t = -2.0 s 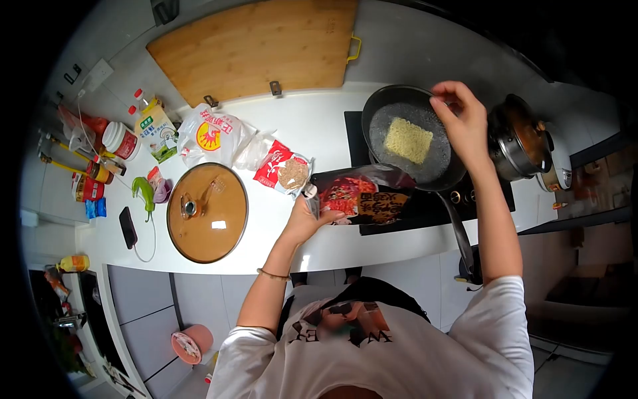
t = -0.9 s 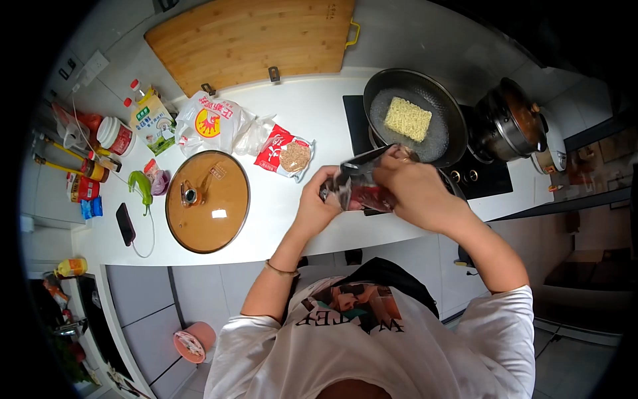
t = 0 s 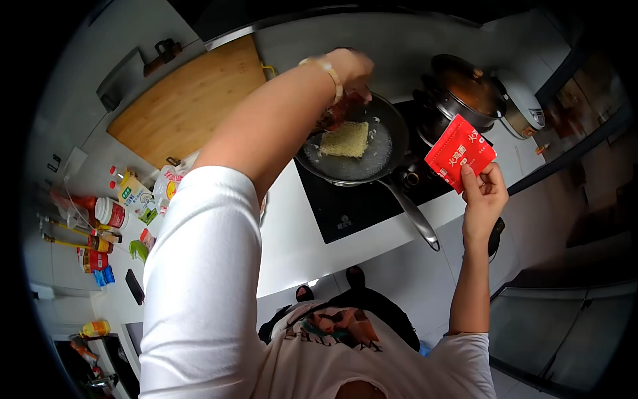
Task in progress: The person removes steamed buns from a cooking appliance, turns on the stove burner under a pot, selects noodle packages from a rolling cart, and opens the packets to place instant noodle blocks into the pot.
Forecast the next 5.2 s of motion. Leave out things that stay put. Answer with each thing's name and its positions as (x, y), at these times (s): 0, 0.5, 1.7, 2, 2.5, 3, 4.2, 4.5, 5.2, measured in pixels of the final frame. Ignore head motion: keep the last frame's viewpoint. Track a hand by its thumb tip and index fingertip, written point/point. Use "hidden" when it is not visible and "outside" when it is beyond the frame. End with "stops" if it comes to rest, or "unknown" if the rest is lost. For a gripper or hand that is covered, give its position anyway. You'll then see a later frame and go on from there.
black and red noodle packet: (341, 110) (331, 121) (219, 175) (216, 183) (239, 190) stops
red and white noodle packet: (252, 205) (252, 205) (252, 205) (252, 206) (278, 235) (231, 242) (162, 342) (177, 343) (161, 316)
red seasoning sachets: (460, 154) (444, 158) (297, 235) (306, 233) stops
left hand: (366, 101)/(348, 89) (360, 99)/(341, 85) (203, 185)/(198, 185) (206, 193)/(199, 195) (224, 213)/(203, 215) (216, 245)/(220, 248) outside/(195, 395) outside/(177, 395) (177, 376)/(174, 364)
right hand: (466, 165)/(469, 168) (450, 170)/(454, 173) (281, 220)/(286, 203) (258, 212)/(269, 209) (294, 235)/(294, 227) (282, 255)/(285, 237) outside outside/(278, 388) (245, 279)/(258, 272)

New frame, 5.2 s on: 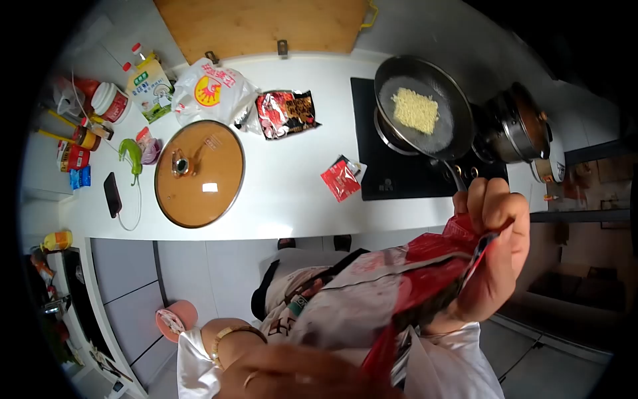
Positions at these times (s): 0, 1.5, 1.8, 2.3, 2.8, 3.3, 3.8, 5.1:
red and white noodle packet: (389, 294) (451, 119) (451, 117) (444, 132) (447, 126) (452, 117) (444, 108) (481, 99)
round dark noodle block: hidden (449, 100) (451, 99) (439, 113) (453, 106) (460, 95) (466, 95) (446, 123)
left hand: outside/(324, 389) (404, 77)/(397, 75) (404, 76)/(397, 74) (397, 88)/(390, 86) (400, 82)/(392, 79) (411, 71)/(403, 69) (411, 65)/(402, 63) (380, 75)/(375, 68)
right hand: (508, 229)/(484, 222) (452, 112)/(456, 105) (459, 108)/(462, 100) (443, 124)/(440, 112) (458, 109)/(460, 102) (464, 85)/(464, 85) (476, 80)/(474, 82) (456, 162)/(470, 138)

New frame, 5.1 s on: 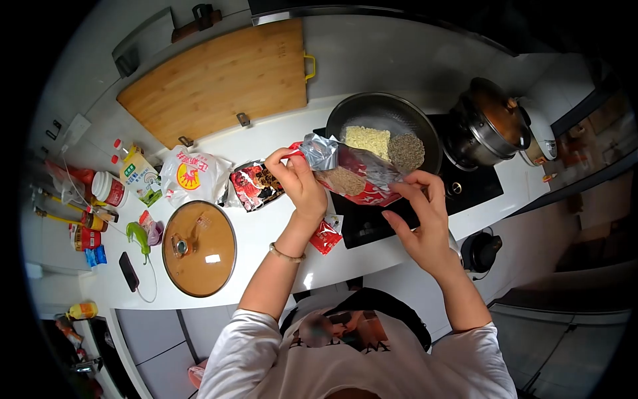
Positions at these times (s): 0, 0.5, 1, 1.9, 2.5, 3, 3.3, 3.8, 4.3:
red and white noodle packet: (354, 176) (321, 200) (319, 204) (347, 201) (369, 194) (379, 150) (394, 140) (398, 134) (403, 128)
left hand: (296, 155)/(293, 148) (291, 175)/(273, 175) (300, 183)/(274, 182) (320, 160)/(312, 151) (353, 153)/(357, 144) (350, 119)/(346, 115) (365, 127)/(365, 131) (370, 109)/(370, 122) (378, 94)/(371, 113)
right hand: (390, 215)/(398, 187) (353, 263)/(352, 252) (339, 267)/(346, 240) (372, 220)/(361, 197) (402, 196)/(391, 181) (446, 170)/(450, 166) (424, 172)/(436, 147) (437, 135)/(437, 135) (441, 126)/(441, 125)

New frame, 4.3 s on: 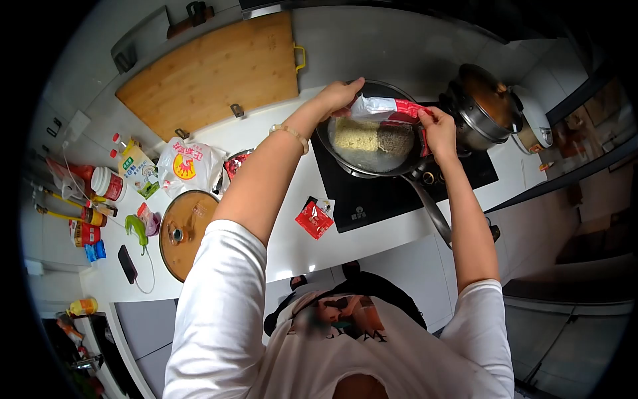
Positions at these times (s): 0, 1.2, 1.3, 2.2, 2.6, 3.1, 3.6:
red and white noodle packet: (389, 110) (279, 217) (278, 216) (266, 218) (264, 209) (261, 214) (241, 247)
red seasoning sachets: (315, 217) (315, 217) (315, 217) (301, 225) (301, 223) (302, 219) (268, 244)
left hand: (363, 78)/(357, 97) (268, 235)/(260, 218) (270, 237)/(262, 220) (267, 234)/(244, 217) (259, 229)/(237, 228) (256, 232)/(252, 231) (229, 265)/(219, 256)
right hand: (426, 107)/(427, 106) (313, 205)/(320, 210) (302, 203)/(310, 210) (296, 237)/(323, 216) (297, 237)/(318, 222) (300, 229)/(319, 211) (260, 224)/(244, 203)

